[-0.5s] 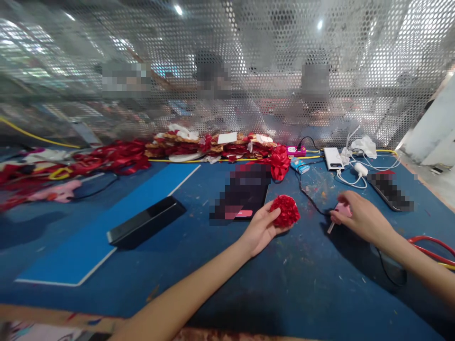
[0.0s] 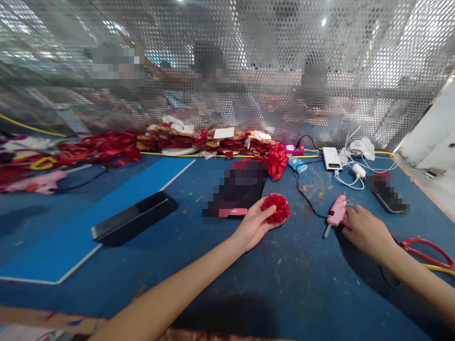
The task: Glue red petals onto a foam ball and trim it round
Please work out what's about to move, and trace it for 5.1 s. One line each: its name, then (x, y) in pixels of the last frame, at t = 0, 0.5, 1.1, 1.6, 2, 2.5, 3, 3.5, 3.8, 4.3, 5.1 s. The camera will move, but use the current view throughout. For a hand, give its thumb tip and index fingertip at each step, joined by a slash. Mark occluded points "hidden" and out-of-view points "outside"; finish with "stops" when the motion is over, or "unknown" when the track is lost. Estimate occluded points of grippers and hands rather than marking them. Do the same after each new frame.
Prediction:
red petal-covered foam ball: (276, 208) (274, 198) (259, 196) (276, 212) (277, 214) (282, 228) (286, 235) (285, 236) (284, 237) (266, 227) (260, 225)
pink hot glue gun: (338, 211) (356, 202) (336, 211) (336, 234) (335, 245) (343, 262) (341, 262) (340, 260) (340, 262) (330, 258) (320, 227)
left hand: (277, 206)/(276, 199) (277, 213)/(265, 184) (242, 199)/(264, 183) (268, 235)/(270, 195) (263, 222)/(272, 203) (274, 227)/(281, 217) (275, 234)/(286, 222) (273, 229)/(285, 224) (272, 228)/(285, 225) (249, 211)/(266, 217) (248, 219)/(259, 211)
right hand: (350, 225)/(347, 222) (344, 221)/(346, 208) (332, 231)/(329, 216) (338, 239)/(332, 226) (335, 253)/(329, 236) (342, 274)/(328, 249) (338, 266)/(326, 252) (337, 258)/(332, 262) (338, 259)/(335, 265) (341, 247)/(328, 246) (277, 209)/(277, 212)

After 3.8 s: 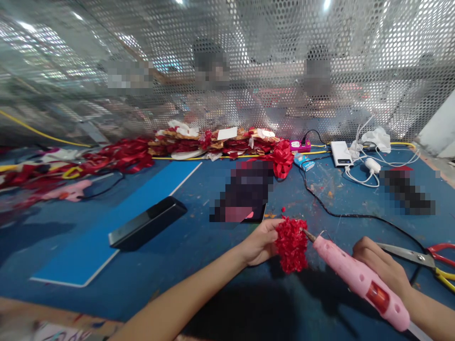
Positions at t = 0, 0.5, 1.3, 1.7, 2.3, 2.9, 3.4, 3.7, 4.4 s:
red petal-covered foam ball: (291, 245) (271, 233) (265, 233) (268, 238) (270, 245) (268, 251) (265, 243) (268, 227) (270, 221)
pink hot glue gun: (357, 278) (345, 272) (331, 235) (331, 235) (331, 235) (331, 235) (331, 235) (326, 228) (331, 219)
small red petal: (283, 209) (281, 209) (278, 208) (274, 195) (247, 234) (251, 237) hidden hidden hidden
left hand: (277, 237)/(292, 230) (252, 217)/(271, 222) (251, 227)/(264, 216) (253, 233)/(269, 220) (254, 238)/(271, 226) (252, 248)/(272, 227) (248, 240)/(266, 223) (259, 224)/(269, 220) (261, 222)/(266, 213)
right hand: (353, 270)/(350, 277) (357, 256)/(341, 253) (284, 211)/(284, 214) (280, 195)/(280, 199) (274, 224)/(273, 231) (275, 228)/(277, 233) (301, 215)/(309, 216) (330, 220)/(328, 217) (342, 230)/(335, 222)

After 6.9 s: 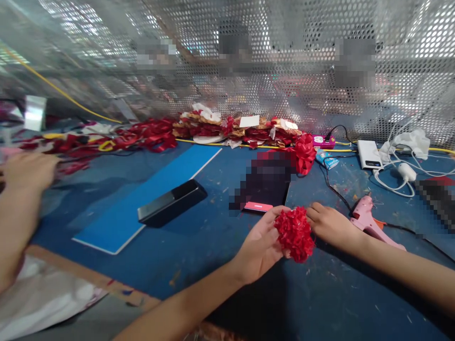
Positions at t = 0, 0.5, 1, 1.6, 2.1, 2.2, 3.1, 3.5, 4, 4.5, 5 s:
red petal-covered foam ball: (295, 234) (292, 223) (274, 200) (286, 208) (289, 214) (290, 215) (306, 229) (304, 232) (301, 233) (299, 224) (300, 230)
small red petal: hidden hidden hidden (306, 227) (300, 218) (300, 219) hidden hidden hidden hidden hidden
left hand: (283, 231)/(289, 214) (281, 218)/(285, 206) (267, 198)/(268, 190) (278, 210)/(278, 200) (281, 215)/(281, 205) (282, 216)/(281, 206) (298, 224)/(300, 217) (305, 236)/(301, 218) (301, 233)/(302, 218) (312, 255)/(294, 206) (308, 250)/(299, 211)
right hand: (309, 224)/(307, 224) (309, 235)/(309, 235) unknown

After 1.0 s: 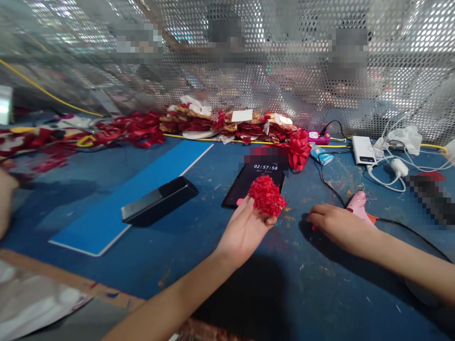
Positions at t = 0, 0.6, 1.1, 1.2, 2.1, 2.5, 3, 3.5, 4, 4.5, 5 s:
red petal-covered foam ball: (267, 196) (279, 205) (282, 210) (283, 211) (299, 226) (298, 228) (295, 229) (293, 221) (293, 227) (310, 247) (316, 243)
small red petal: hidden (299, 223) (293, 214) (293, 215) hidden hidden hidden hidden hidden hidden hidden
left hand: (259, 194)/(260, 187) (271, 206)/(271, 196) (273, 211)/(273, 201) (274, 213)/(274, 203) (291, 221)/(293, 214) (298, 233)/(295, 214) (295, 230)/(296, 214) (305, 251)/(288, 202) (301, 246)/(293, 208) (315, 274)/(315, 230) (315, 257)/(308, 221)

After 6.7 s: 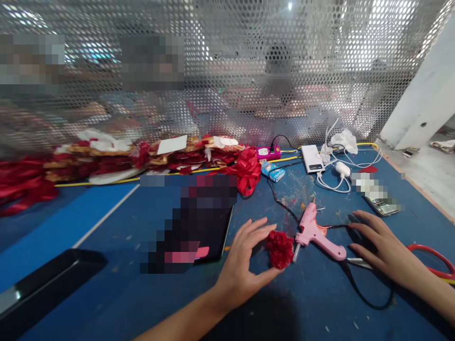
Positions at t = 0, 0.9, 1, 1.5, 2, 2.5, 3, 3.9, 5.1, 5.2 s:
red petal-covered foam ball: (279, 249) (283, 248) (283, 249) (285, 250) (285, 249) (286, 254) (285, 254) (298, 279) (294, 274) (294, 274)
white earbud case with cable: (343, 169) (344, 171) (344, 172) (344, 170) (350, 186) (359, 206) (357, 204) (361, 212) (357, 195) (356, 193)
left hand: (279, 260)/(273, 232) (280, 258)/(275, 239) (281, 259)/(276, 240) (283, 261)/(278, 241) (284, 260)/(280, 240) (283, 264)/(279, 244) (281, 264)/(277, 246) (292, 286)/(291, 274) (292, 283)/(291, 273) (292, 281)/(291, 271)
right hand: (352, 246)/(347, 228) (349, 184)/(338, 173) (344, 180)/(333, 173) (340, 179)/(339, 179) unknown

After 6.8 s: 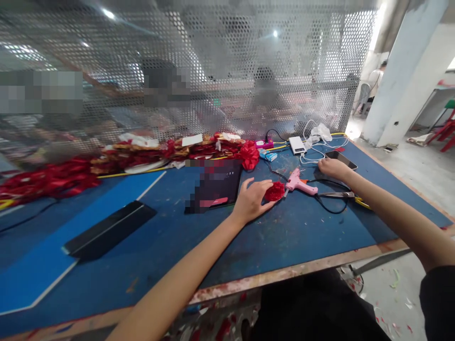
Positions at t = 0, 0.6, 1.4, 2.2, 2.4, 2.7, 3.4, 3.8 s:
red petal-covered foam ball: (275, 191) (274, 192) (273, 191) (280, 202) (279, 199) (267, 189) (256, 181) (262, 177)
scissors with red and yellow handles: (349, 195) (349, 195) (349, 195) (349, 195) (349, 195) (349, 195) (369, 185) (315, 167)
left hand: (275, 198)/(273, 185) (274, 198)/(273, 185) (273, 198)/(271, 183) (283, 212)/(279, 185) (282, 210)/(277, 183) (273, 198)/(261, 177) (264, 191)/(245, 166) (269, 196)/(247, 159)

